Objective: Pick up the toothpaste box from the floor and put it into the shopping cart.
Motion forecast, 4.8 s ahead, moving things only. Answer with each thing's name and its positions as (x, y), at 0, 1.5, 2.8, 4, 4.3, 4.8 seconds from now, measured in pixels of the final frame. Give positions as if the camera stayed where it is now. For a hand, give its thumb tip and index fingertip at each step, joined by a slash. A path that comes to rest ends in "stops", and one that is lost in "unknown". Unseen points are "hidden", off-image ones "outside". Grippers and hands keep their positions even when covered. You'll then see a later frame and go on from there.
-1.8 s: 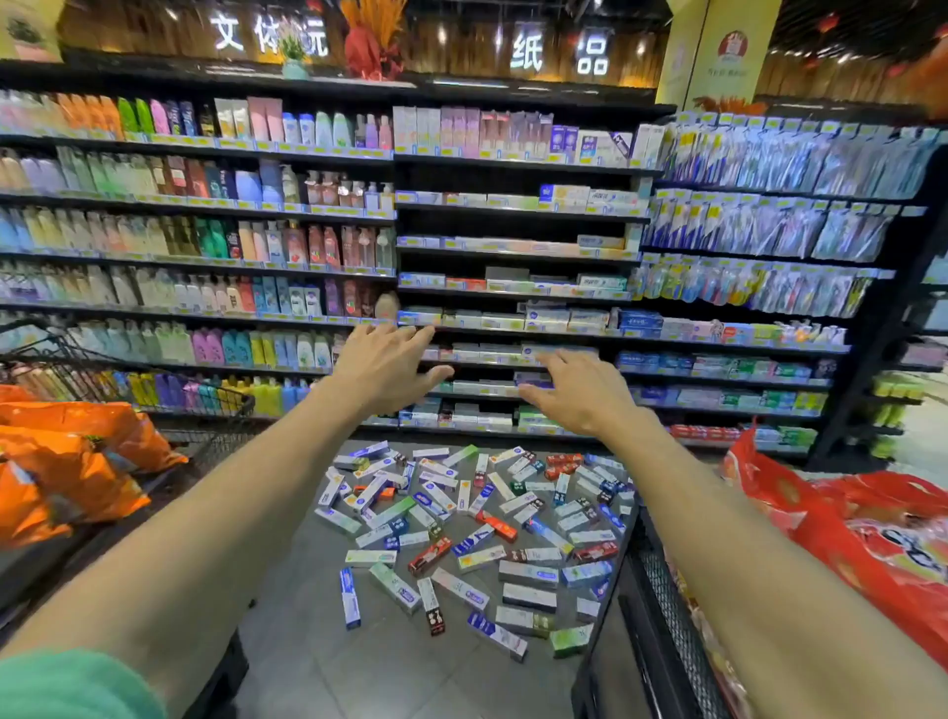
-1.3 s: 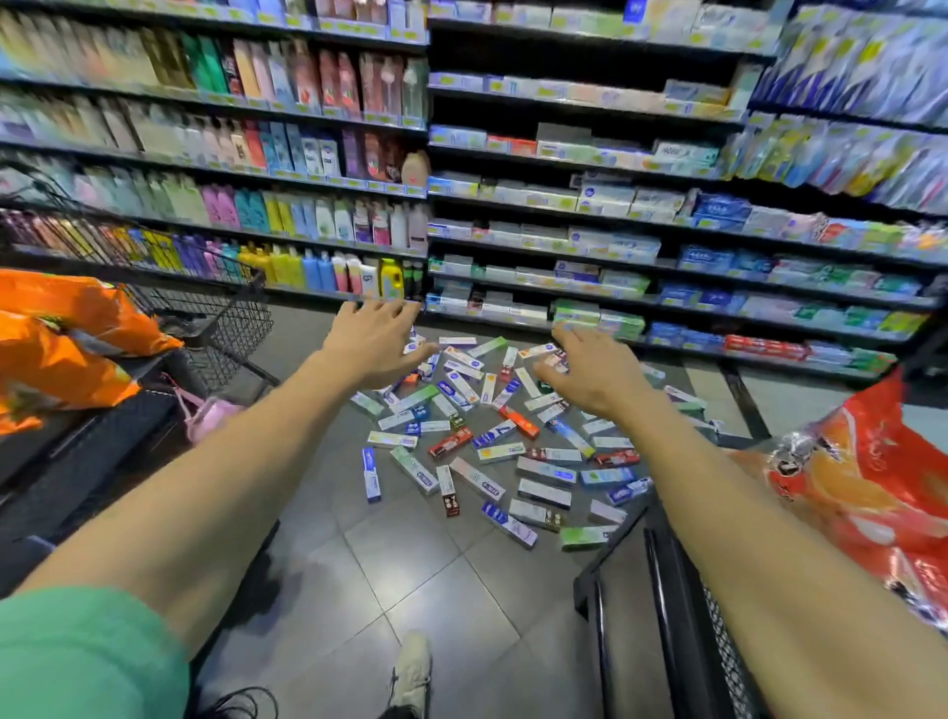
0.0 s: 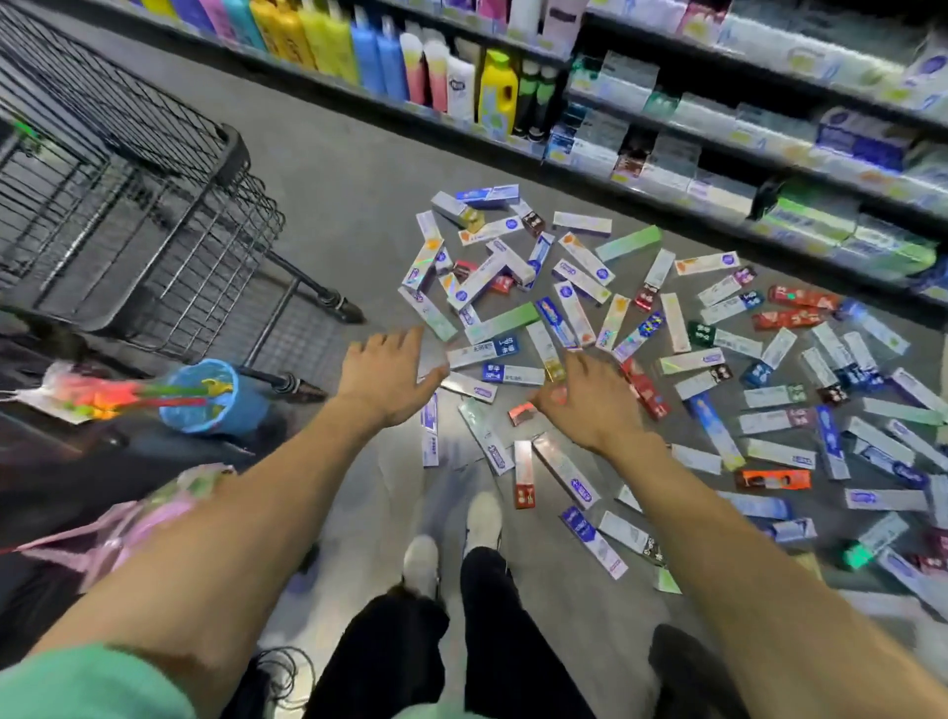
blue Crest toothpaste box: (430, 430) (426, 413) outside outside (17, 284) (23, 289)
green tea toothpaste box: (484, 436) (466, 418) outside (7, 202) (45, 230) (46, 242)
left hand: (445, 366)/(415, 332) (435, 408)/(420, 409) outside (12, 250)/(8, 272) (36, 274)/(33, 297) (48, 289)/(16, 305)
right hand: (526, 386)/(563, 357) (454, 411)/(471, 408) outside (22, 219)/(16, 212) (60, 243)/(51, 233) (55, 250)/(59, 239)

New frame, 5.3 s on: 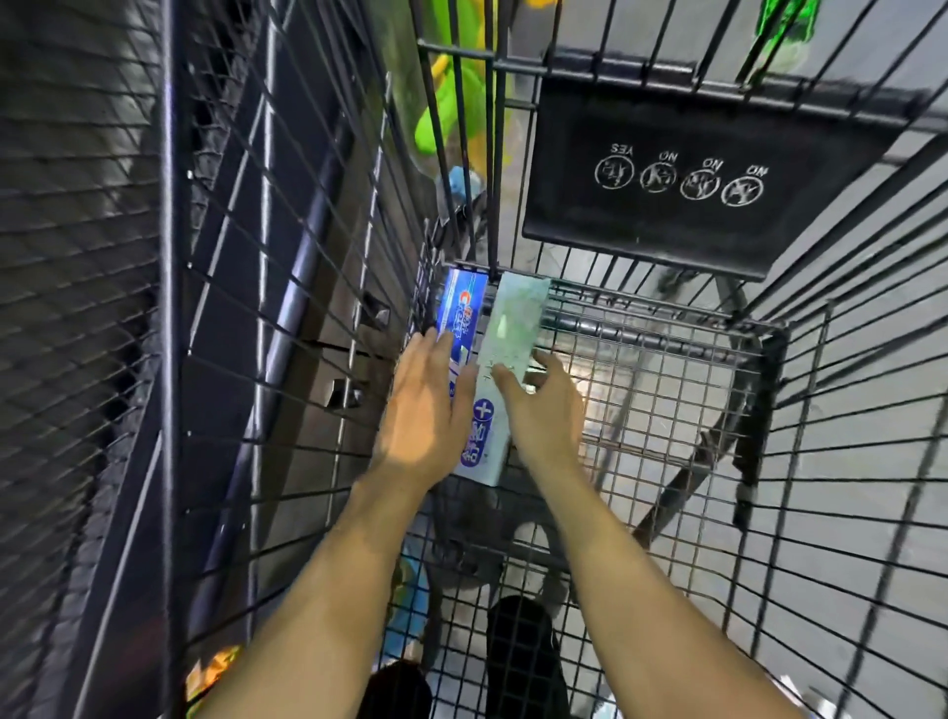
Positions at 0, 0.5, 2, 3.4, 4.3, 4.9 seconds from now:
blue Crest toothpaste box: (458, 334) (437, 353) stops
green tea toothpaste box: (499, 377) (480, 360) stops
left hand: (465, 363)/(439, 329) (478, 394)/(452, 333) outside outside outside outside
right hand: (498, 362)/(527, 348) (552, 377)/(574, 357) outside outside outside outside

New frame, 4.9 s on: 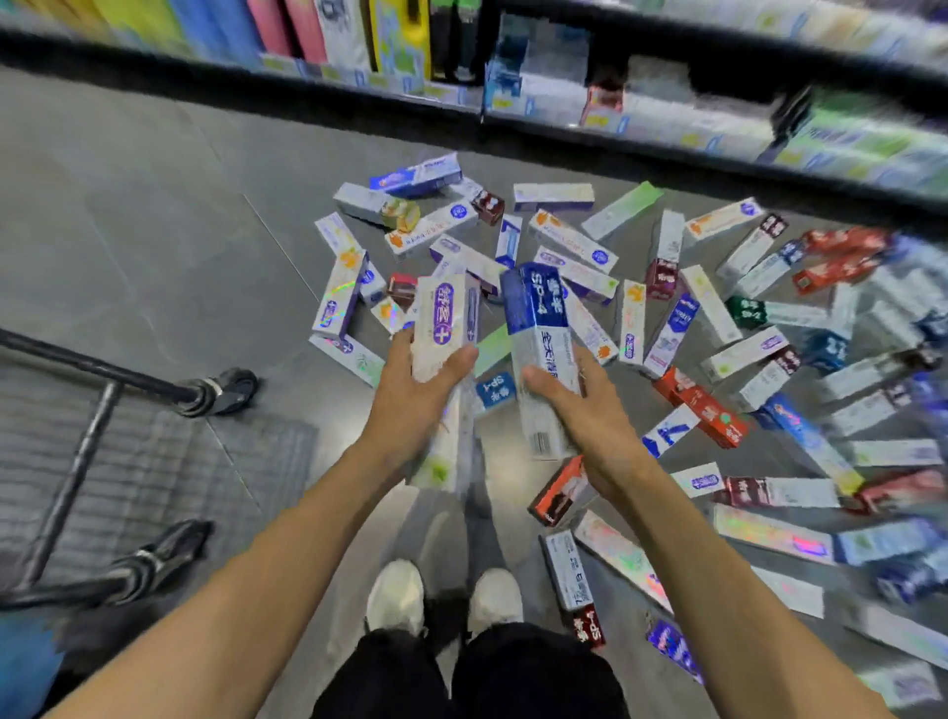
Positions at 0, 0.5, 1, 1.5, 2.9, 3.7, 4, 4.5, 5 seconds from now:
white toothpaste box with purple logo and green dot: (443, 379) hidden hidden hidden outside outside outside hidden hidden
blue and silver SP-4 toothpaste box: (541, 359) hidden hidden hidden outside outside outside hidden hidden

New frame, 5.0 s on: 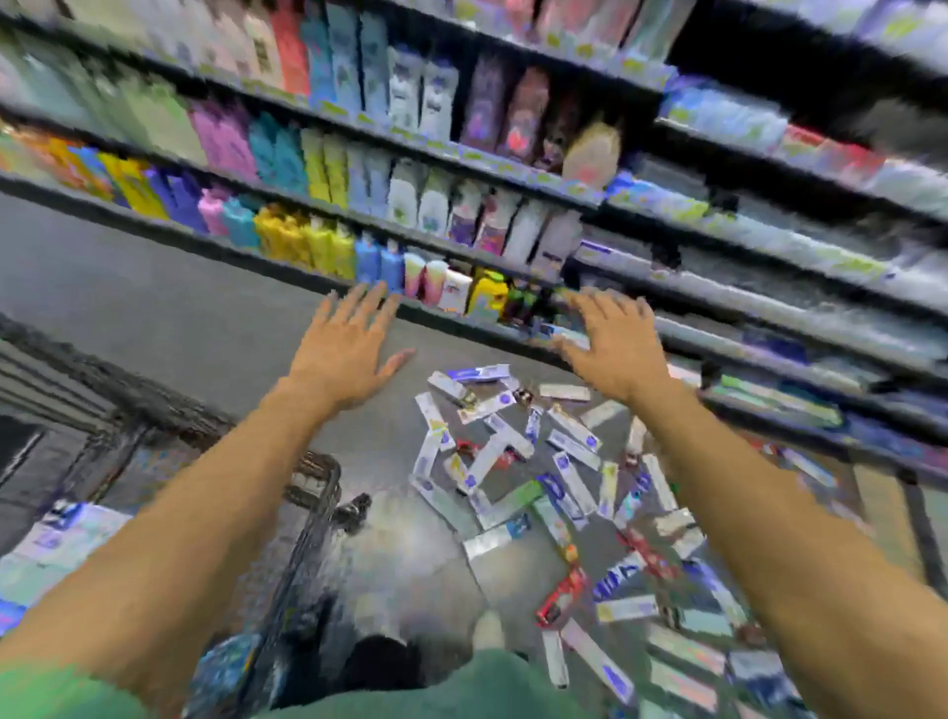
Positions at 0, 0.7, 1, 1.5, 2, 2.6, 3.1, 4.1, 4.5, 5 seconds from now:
green tea toothpaste box: (444, 507) (444, 507) (444, 507) (444, 507) (444, 507) (444, 530) (457, 535) (497, 475) (342, 480) (96, 517)
silver and teal SP-1 toothpaste box: (496, 537) (496, 537) (496, 537) (496, 537) (496, 537) (500, 560) (512, 548) (543, 458) (416, 424) (175, 468)
left hand: (410, 349)/(386, 302) (567, 464)/(545, 423) (512, 502)/(499, 470) (483, 525)/(478, 499) (459, 539)/(452, 509) (457, 546)/(451, 515) (471, 530)/(452, 513) (506, 434)/(465, 425) (319, 418)/(278, 435) (71, 466)/(39, 499)
right hand: (554, 340)/(573, 304) (651, 472)/(659, 442) (550, 506)/(561, 484) (511, 528)/(521, 504) (497, 558)/(502, 531) (499, 572)/(509, 556) (504, 558)/(517, 550) (530, 459)/(535, 426) (393, 431)/(394, 386) (135, 488)/(144, 442)

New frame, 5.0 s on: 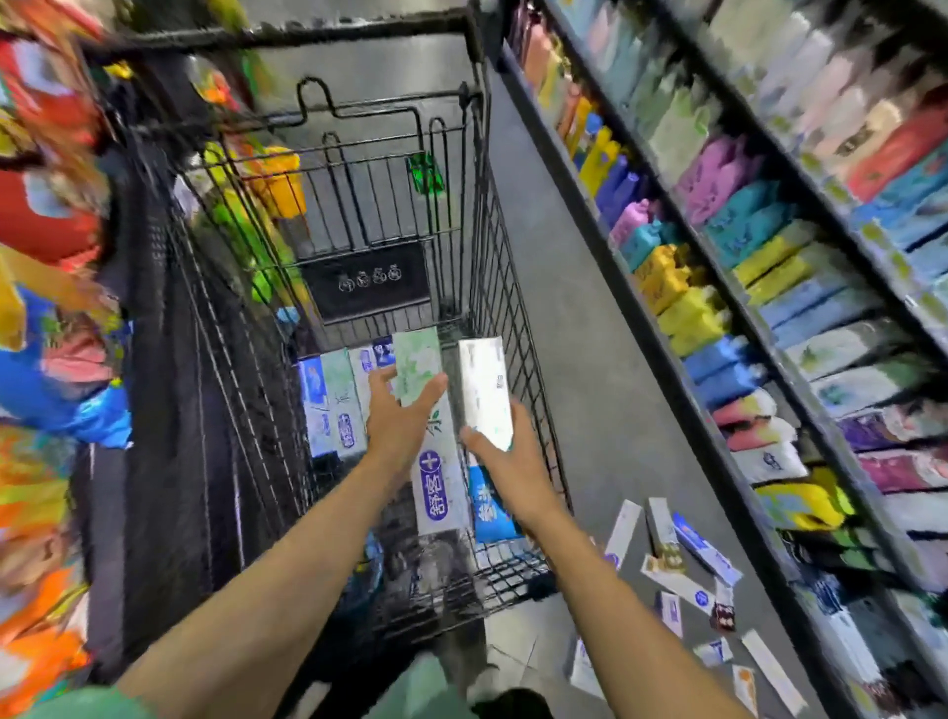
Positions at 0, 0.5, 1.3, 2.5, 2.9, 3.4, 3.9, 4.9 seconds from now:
green tea toothpaste box: (430, 430) (407, 385) (417, 366) (418, 382) stops
silver and teal SP-1 toothpaste box: (490, 437) (452, 384) (458, 376) (446, 375) stops
left hand: (447, 375)/(410, 372) (411, 346)/(392, 356) (430, 341)/(406, 351) (418, 357)/(390, 368) (408, 388)/(387, 375) (515, 350)/(498, 314) outside outside
right hand: (464, 433)/(491, 397) (430, 383)/(451, 361) (449, 372)/(459, 354) (443, 369)/(454, 364) (433, 364)/(451, 358) (587, 329)/(602, 315) outside outside

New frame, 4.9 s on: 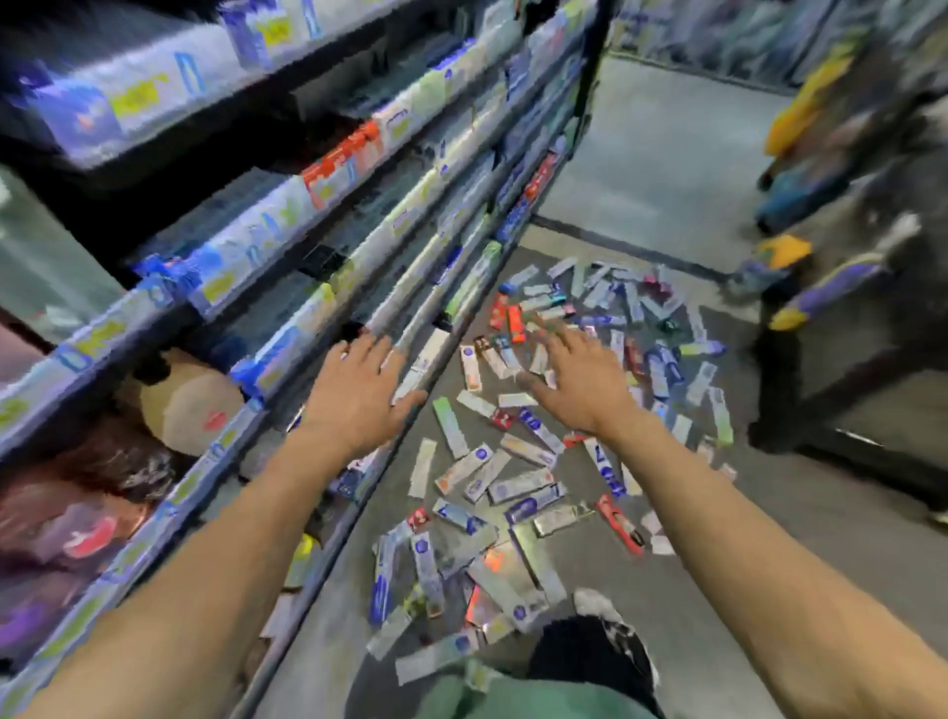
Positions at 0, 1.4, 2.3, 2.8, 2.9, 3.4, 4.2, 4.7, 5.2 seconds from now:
white toothpaste box with round blue logo: (437, 660) (437, 660) (440, 671) (465, 689) (472, 696) outside outside outside outside
white and purple toothpaste box with orange fruit: (494, 686) (494, 686) (492, 711) (508, 707) (516, 713) outside hidden outside outside
left hand: (419, 387)/(389, 355) (451, 656)/(449, 620) (459, 663)/(450, 648) (490, 672)/(483, 639) (499, 678)/(492, 640) outside outside outside outside
right hand: (519, 373)/(542, 332) (482, 685)/(512, 656) (477, 694)/(498, 692) (514, 686)/(516, 682) (521, 694)/(525, 688) outside unknown

